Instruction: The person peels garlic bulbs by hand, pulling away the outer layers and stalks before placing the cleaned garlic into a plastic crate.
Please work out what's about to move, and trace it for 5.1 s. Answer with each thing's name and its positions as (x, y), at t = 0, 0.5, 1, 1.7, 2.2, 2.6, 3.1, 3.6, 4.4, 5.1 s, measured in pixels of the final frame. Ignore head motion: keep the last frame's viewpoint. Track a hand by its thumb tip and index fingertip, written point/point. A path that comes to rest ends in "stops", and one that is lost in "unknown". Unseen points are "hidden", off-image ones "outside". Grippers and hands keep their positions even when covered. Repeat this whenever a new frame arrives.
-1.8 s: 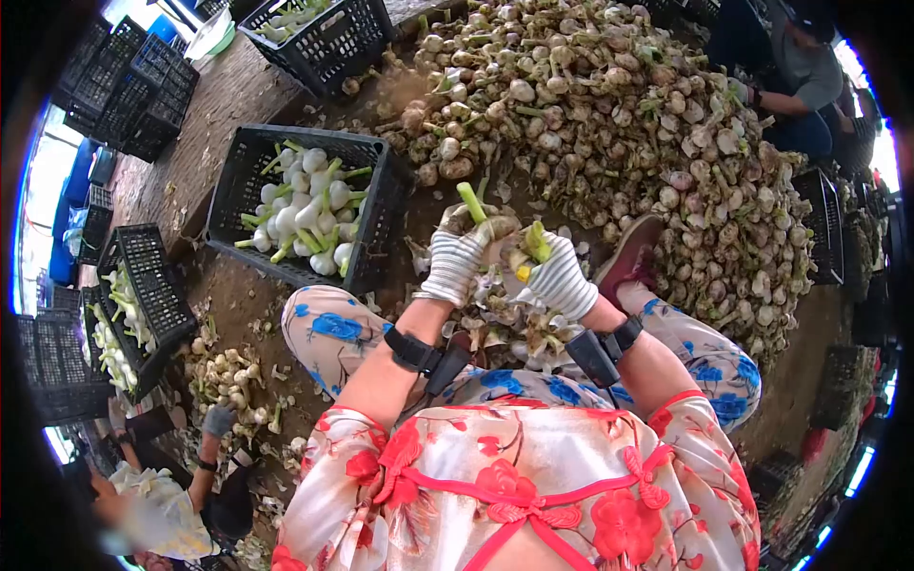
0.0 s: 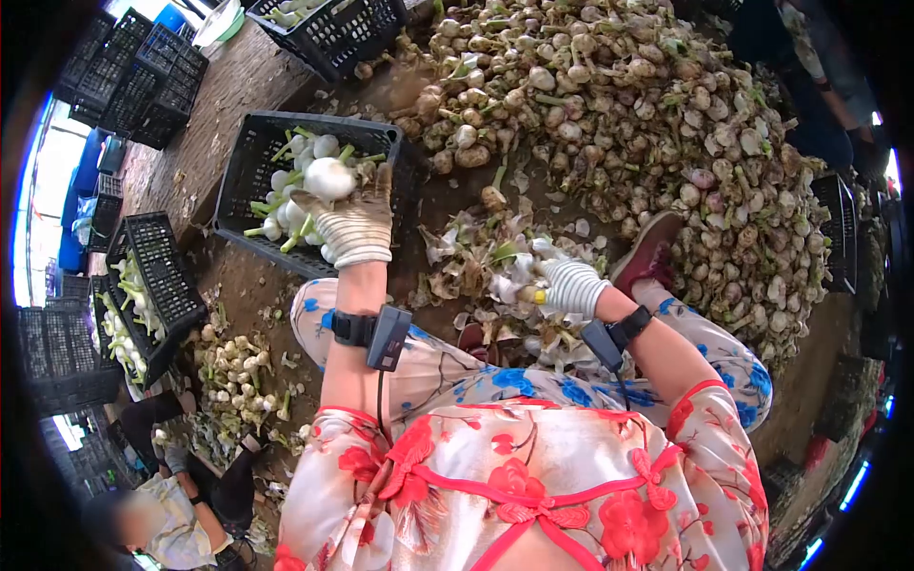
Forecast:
garlic bulb with green stalk: (493, 197) (499, 189) (497, 195) (541, 217) (561, 233) (528, 230) (514, 235) (504, 219) (484, 204) (359, 195)
left hand: (293, 193)/(340, 163) (506, 194)/(489, 181) (496, 199)/(487, 177) (548, 232)/(553, 198) (534, 216)/(575, 229) (501, 191)/(533, 209) (496, 240)/(526, 211) (490, 204)/(501, 193) (449, 179)/(471, 184) (441, 190)/(448, 184)
right hand: (528, 296)/(535, 278) (566, 246)/(561, 235) (557, 225)/(552, 238) (577, 210)/(566, 204) (583, 227)/(571, 217) (564, 235)/(557, 224) (579, 235)/(565, 227) (562, 226)/(570, 219) (552, 285)/(552, 266) (577, 189)/(589, 173)

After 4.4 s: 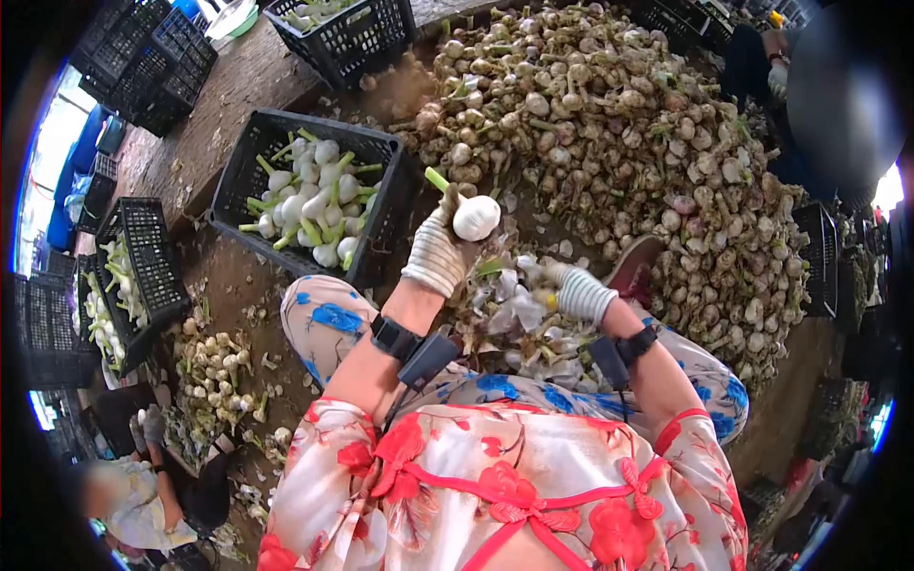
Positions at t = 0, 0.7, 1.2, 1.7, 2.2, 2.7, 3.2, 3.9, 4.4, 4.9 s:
garlic bulb with green stalk: (476, 217) (355, 202) stops
garlic bulb with green stalk: hidden hidden hidden hidden hidden (455, 197) (483, 230) (482, 240) (482, 240) (473, 211)
left hand: (448, 187)/(468, 193) (437, 201)/(443, 195) (479, 221)/(477, 216) (474, 220)/(477, 217) (479, 222)/(484, 224) (450, 187)/(436, 176) (439, 214)/(471, 212) (497, 269)/(456, 215) (445, 224)/(484, 239) (477, 234)/(443, 197)
right hand: (536, 296)/(536, 278) (563, 209)/(576, 195) (566, 160)/(560, 160) (574, 183)/(570, 185) (560, 147)/(549, 150) (466, 190)/(467, 171) (490, 214)/(483, 217) (497, 235)/(487, 238) (500, 234)/(493, 224) (496, 233)/(489, 221)

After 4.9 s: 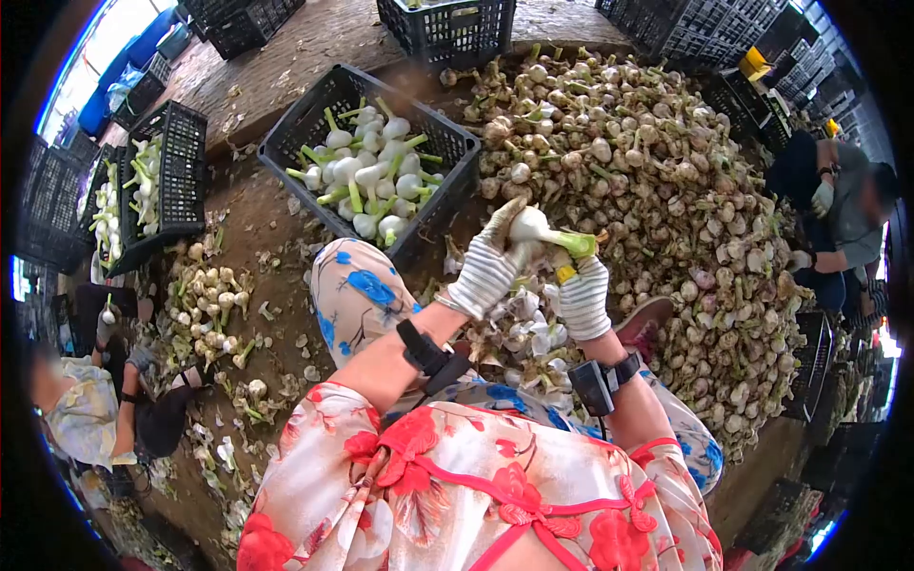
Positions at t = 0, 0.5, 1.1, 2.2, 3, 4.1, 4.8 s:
garlic bulb with green stalk: (530, 228) (551, 247) (516, 254) (485, 217) (397, 128) stops
left hand: (540, 249)/(518, 206) (540, 248)/(555, 226) (528, 232)/(521, 225) (463, 190)/(481, 191) (515, 243)/(513, 234) (534, 227)/(552, 229) (529, 224)/(561, 235)
right hand: (555, 254)/(552, 241) (595, 245)/(583, 233) (545, 272)/(540, 257) (548, 314)/(545, 307) (580, 219)/(595, 221) (571, 242)/(561, 241) (563, 257)/(560, 239)

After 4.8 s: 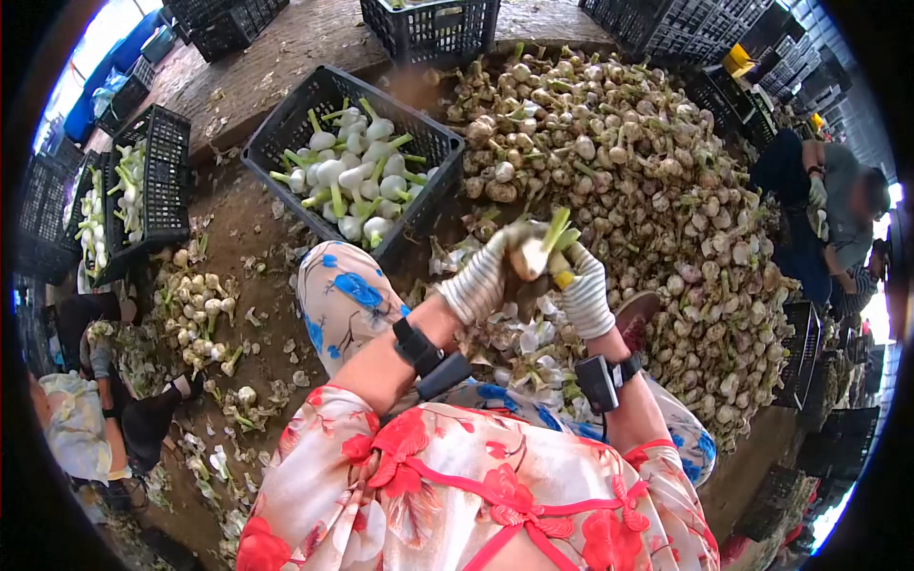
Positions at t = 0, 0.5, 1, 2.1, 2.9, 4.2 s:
garlic bulb with green stalk: (531, 257) (518, 244) (525, 260) (506, 234) hidden hidden
left hand: (517, 222)/(548, 233) (523, 254)/(515, 222) (523, 256)/(533, 239) (488, 217)/(505, 215) (499, 145)/(498, 155) (506, 216)/(545, 241)
right hand: (550, 255)/(546, 237) (554, 244)/(552, 230) (550, 248)/(543, 239) (542, 288)/(537, 283) (602, 262)/(609, 265) (557, 252)/(545, 246)

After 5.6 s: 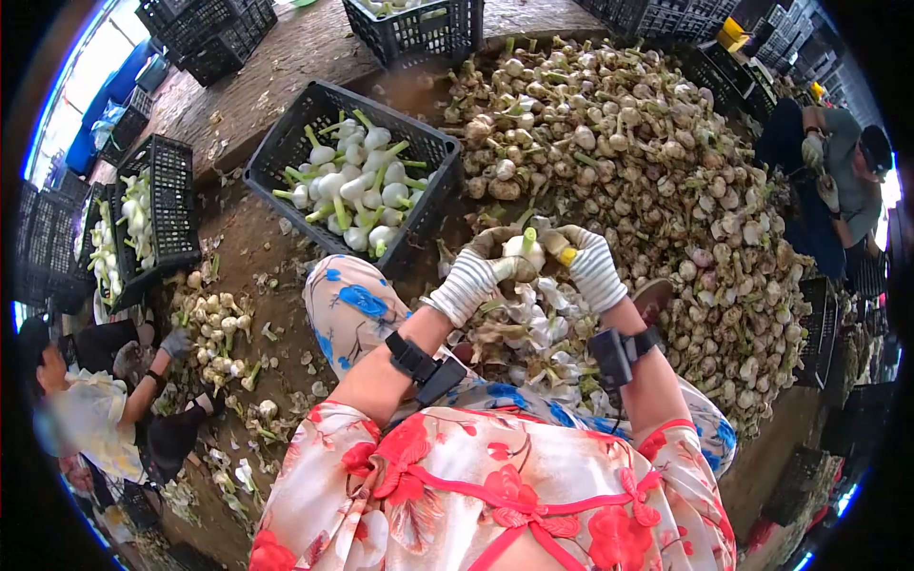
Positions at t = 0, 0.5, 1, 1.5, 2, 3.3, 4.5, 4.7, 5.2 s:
garlic bulb with green stalk: (523, 254) (526, 264) (528, 249) (439, 191) hidden hidden hidden hidden hidden
garlic bulb with green stalk: hidden hidden hidden hidden hidden (537, 263) (522, 248) (511, 250) (495, 218)
left hand: (527, 267)/(520, 233) (530, 270)/(530, 246) (508, 234)/(514, 227) (422, 194)/(445, 191) (525, 252)/(520, 240) (524, 239)/(542, 250) (519, 238)/(525, 233) (521, 242)/(520, 228) (464, 196)/(495, 203)
right hand: (550, 239)/(543, 238) (550, 261)/(549, 263) (556, 263)/(560, 259) (551, 290)/(551, 286) (582, 242)/(596, 224) (568, 248)/(555, 246) (553, 247)/(545, 242) (538, 252)/(533, 247) (543, 323)/(537, 294)

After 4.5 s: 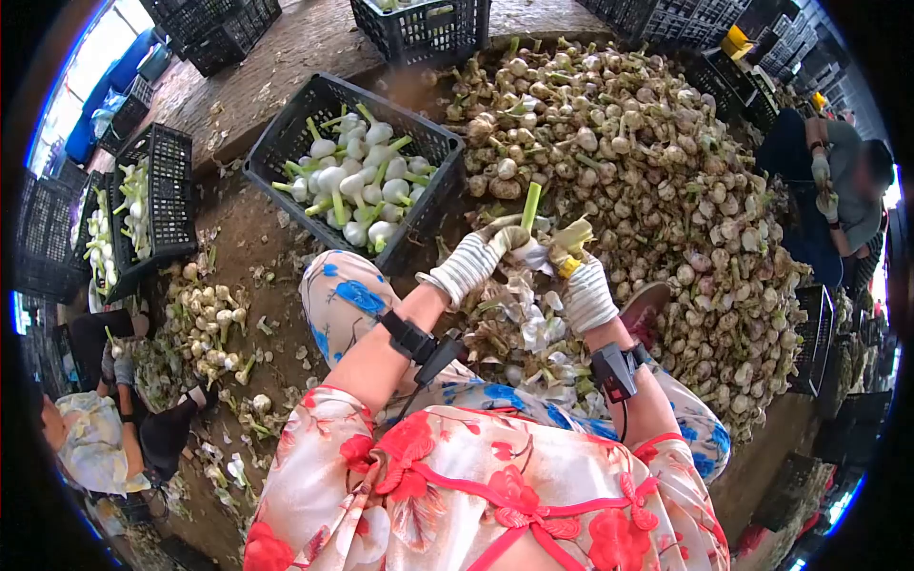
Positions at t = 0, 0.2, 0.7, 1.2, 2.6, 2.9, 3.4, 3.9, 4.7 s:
garlic bulb with green stalk: (524, 247) (513, 249) (498, 216) (461, 193) hidden hidden hidden hidden hidden
left hand: (522, 237)/(528, 233) (523, 241)/(522, 227) (468, 193)/(498, 201) (437, 179)/(457, 187) (525, 241)/(532, 225) (539, 247)/(538, 226) (508, 229)/(532, 217) (538, 262)/(530, 228) (533, 271)/(534, 239)
right hand: (556, 247)/(547, 242) (539, 252)/(534, 246) (541, 323)/(537, 293) (552, 269)/(547, 269) (555, 245)/(546, 244) (562, 248)/(554, 245) (562, 257)/(552, 244) (563, 248)/(560, 235) (557, 263)/(561, 252)

